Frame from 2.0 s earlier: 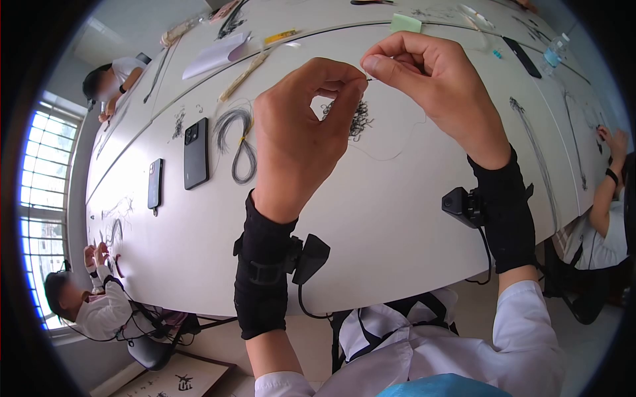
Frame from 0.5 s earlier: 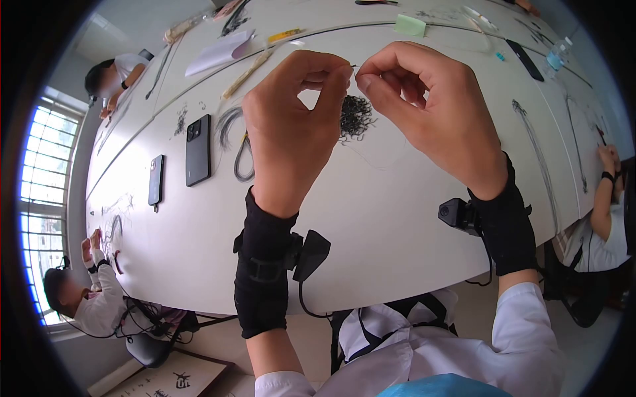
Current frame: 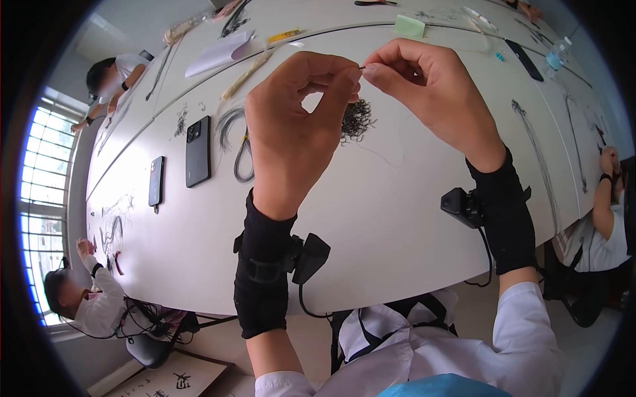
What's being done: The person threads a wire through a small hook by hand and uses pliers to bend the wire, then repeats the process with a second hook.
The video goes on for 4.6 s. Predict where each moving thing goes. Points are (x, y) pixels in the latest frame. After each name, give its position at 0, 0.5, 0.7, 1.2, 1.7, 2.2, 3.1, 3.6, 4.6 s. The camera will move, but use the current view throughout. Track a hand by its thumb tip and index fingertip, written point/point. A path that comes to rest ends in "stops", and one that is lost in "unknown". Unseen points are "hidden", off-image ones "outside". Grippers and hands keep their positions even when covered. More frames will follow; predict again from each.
small dark metal fishing hook: (361, 67) (373, 82) (376, 79) (354, 65) (376, 77) (338, 58) (358, 66) (342, 62) (355, 74)
thin wire strand: (383, 159) (393, 157) (393, 160) (371, 158) (383, 158) (381, 150) (391, 152) (385, 154) (390, 142)
left hand: (352, 76)/(350, 71) (361, 86)/(358, 83) (363, 86)/(361, 79) (344, 75)/(342, 71) (363, 85)/(361, 77) (333, 69)/(324, 61) (350, 80)/(347, 67) (339, 74)/(331, 67) (348, 85)/(344, 80)
right hand: (371, 73)/(373, 73) (374, 67)/(380, 66) (374, 65)/(374, 65) (369, 83)/(371, 80) (378, 67)/(371, 72) (352, 86)/(345, 80) (370, 65)/(362, 76) (358, 80)/(358, 84) (366, 83)/(369, 84)

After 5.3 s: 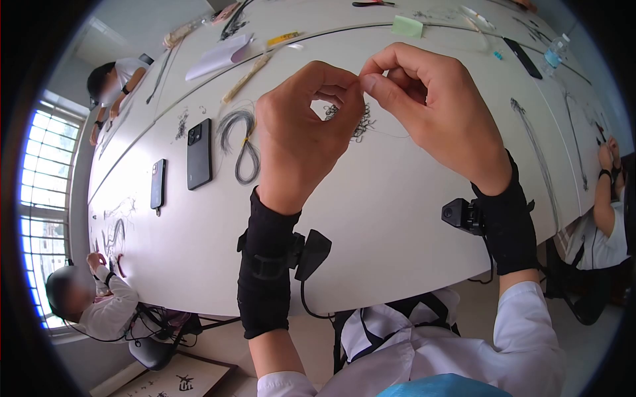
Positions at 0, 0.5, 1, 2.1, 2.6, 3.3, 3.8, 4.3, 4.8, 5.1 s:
small dark metal fishing hook: (359, 77) (356, 69) (379, 85) (362, 71) (360, 73) hidden hidden hidden hidden hidden
thin wire strand: (395, 137) (393, 145) (403, 133) (395, 138) (398, 138) (342, 76) (328, 83) (327, 80) (337, 82) (335, 83)
pliers with red and black handles: (497, 136) (497, 136) (497, 136) (497, 136) (497, 136) (497, 136) (497, 136) (465, 125) (344, 120) (144, 231)
left hand: (357, 91)/(351, 84) (349, 80)/(342, 75) (365, 94)/(362, 90) (356, 82)/(348, 71) (351, 85)/(349, 73) (302, 68)/(315, 69) (289, 60)/(305, 59) (285, 55)/(303, 54) (301, 56)/(318, 59) (302, 55)/(318, 64)
right hand: (370, 85)/(372, 84) (370, 83)/(368, 85) (377, 69)/(372, 71) (371, 68)/(368, 81) (368, 74)/(368, 83) (357, 82)/(350, 95) (434, 119)/(441, 100) (467, 139)/(480, 123) (424, 95)/(421, 87) (371, 93)/(381, 86)

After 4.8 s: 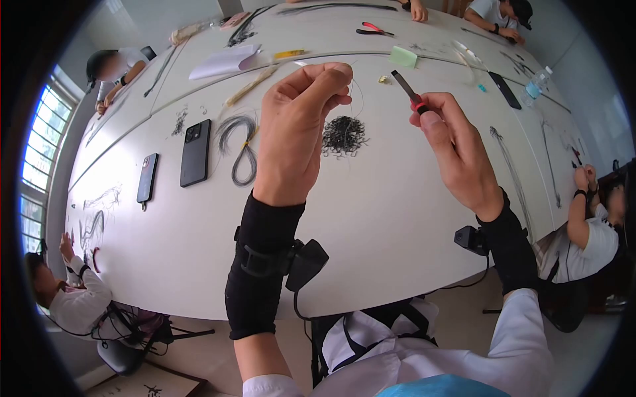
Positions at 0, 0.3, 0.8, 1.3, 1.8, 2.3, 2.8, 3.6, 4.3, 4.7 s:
small dark metal fishing hook: hidden hidden hidden hidden hidden hidden hidden hidden (381, 78) (385, 98)
thin wire strand: (362, 94) (361, 95) (361, 97) (364, 99) (368, 103) (370, 97) (372, 91) (393, 116) (398, 135) (392, 143)
pliers with red and black handles: (417, 103) (367, 99) (412, 82) (379, 101) (552, 74) (550, 106) (414, 58) (454, 58) (474, 52) (482, 54)
left hand: (339, 68)/(349, 74) (340, 67)/(349, 77) (339, 69)/(346, 80) (341, 70)/(349, 81) (334, 74)/(341, 84) (345, 74)/(347, 81) (355, 80)/(355, 81) (343, 77)/(350, 76) (371, 85)/(371, 70) (363, 102)/(370, 87)
right hand: (426, 113)/(421, 108) (390, 106)/(392, 103) (414, 91)/(413, 94) (391, 108)/(395, 110) (555, 65)/(545, 68) (548, 98)/(548, 107) (388, 77)/(383, 71) (378, 81)/(372, 76) (402, 77)/(380, 83) (402, 84)/(379, 92)

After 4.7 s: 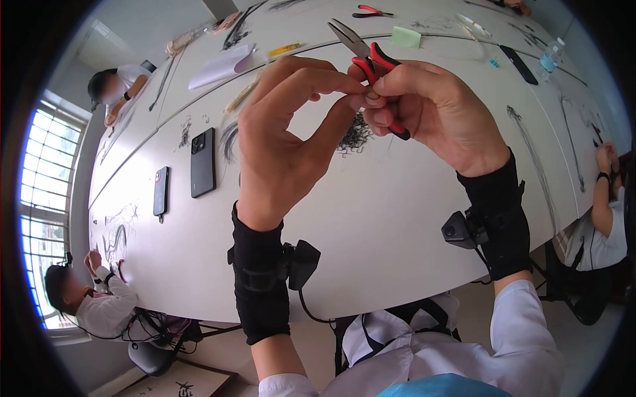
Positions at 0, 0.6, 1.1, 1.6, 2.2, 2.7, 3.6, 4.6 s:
small dark metal fishing hook: (370, 96) (296, 58) (289, 58) (288, 60) (288, 61) (345, 78) (347, 85) (350, 88)
thin wire strand: (383, 149) (315, 107) (311, 111) (309, 113) (308, 114) (374, 121) (378, 134) (367, 143)
pliers with red and black handles: (374, 64) (355, 70) (337, 83) (337, 83) (338, 86) (376, 56) (374, 60) (368, 59)
left hand: (346, 104)/(350, 87) (294, 74)/(283, 71) (289, 71)/(277, 69) (288, 71)/(277, 72) (289, 72)/(277, 73) (335, 92)/(325, 82) (333, 98)/(326, 87) (335, 98)/(333, 82)
right hand: (386, 78)/(362, 90) (364, 62)/(351, 89) (341, 86)/(340, 102) (338, 89)/(344, 101) (335, 91)/(345, 105) (355, 82)/(355, 60) (357, 91)/(351, 66) (363, 85)/(347, 78)

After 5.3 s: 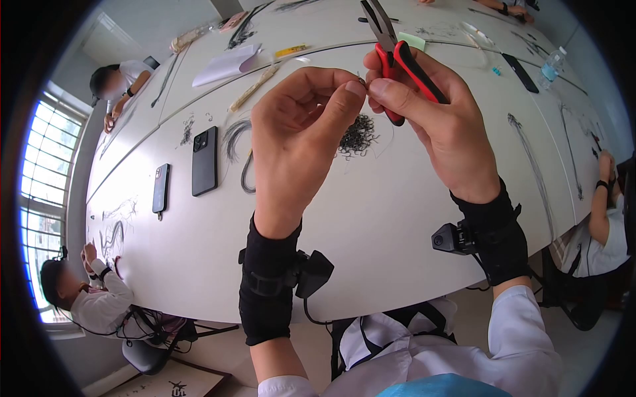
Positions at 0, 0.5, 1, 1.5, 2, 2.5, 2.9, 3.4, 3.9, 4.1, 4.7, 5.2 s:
small dark metal fishing hook: (367, 87) (368, 80) (369, 81) (368, 85) (368, 84) (369, 85) (371, 86) (370, 86) (371, 85) (371, 88) (340, 75) (302, 60)
thin wire strand: (383, 149) (385, 149) (387, 147) (395, 129) (397, 129) (396, 134) (392, 148) (382, 153) (377, 149) (384, 145) (344, 107) (318, 121)
pliers with red and black handles: (394, 55) (392, 57) (394, 56) (401, 55) (401, 56) (398, 55) (398, 55) (393, 60) (393, 59) (389, 64) (384, 67) (345, 92)
left hand: (356, 88)/(356, 85) (360, 86)/(366, 82) (358, 85)/(364, 82) (350, 83)/(365, 83) (347, 77)/(366, 84) (350, 85)/(364, 84) (350, 85)/(367, 85) (351, 85)/(366, 89) (335, 81)/(356, 83) (344, 93)/(345, 62) (327, 87)/(323, 79) (300, 73)/(290, 70)
right hand: (382, 79)/(370, 62) (389, 81)/(367, 70) (389, 82)/(367, 68) (381, 85)/(373, 61) (380, 87)/(374, 61) (387, 83)/(377, 69) (391, 86)/(371, 64) (392, 85)/(370, 77) (397, 81)/(370, 76) (395, 85)/(368, 85) (390, 61)/(368, 86) (349, 98)/(346, 109)

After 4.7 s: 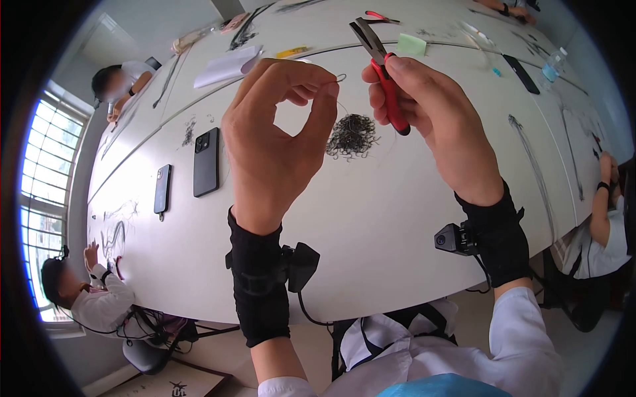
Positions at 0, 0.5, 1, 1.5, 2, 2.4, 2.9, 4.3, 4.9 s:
small dark metal fishing hook: (341, 77) (303, 62) (303, 64) (304, 67) (368, 94) (374, 85) (372, 89) (369, 87) (367, 84)
thin wire strand: (345, 109) (319, 123) (320, 120) (321, 124) (378, 143) (391, 131) (389, 143) (393, 135) (384, 155)
pliers with red and black handles: (385, 69) (346, 94) (344, 96) (344, 98) (385, 66) (405, 52) (403, 60) (400, 58) (396, 58)
left hand: (328, 89)/(323, 81) (301, 75)/(291, 72) (298, 76)/(292, 74) (305, 74)/(294, 72) (345, 101)/(343, 88) (356, 92)/(354, 89) (360, 87)/(367, 90) (344, 83)/(367, 87) (343, 82)/(367, 92)
right hand: (391, 64)/(368, 88) (350, 100)/(347, 111) (344, 106)/(349, 115) (342, 107)/(345, 117) (391, 80)/(363, 86) (393, 77)/(379, 63) (381, 88)/(380, 58) (380, 88)/(372, 65) (389, 82)/(371, 73)

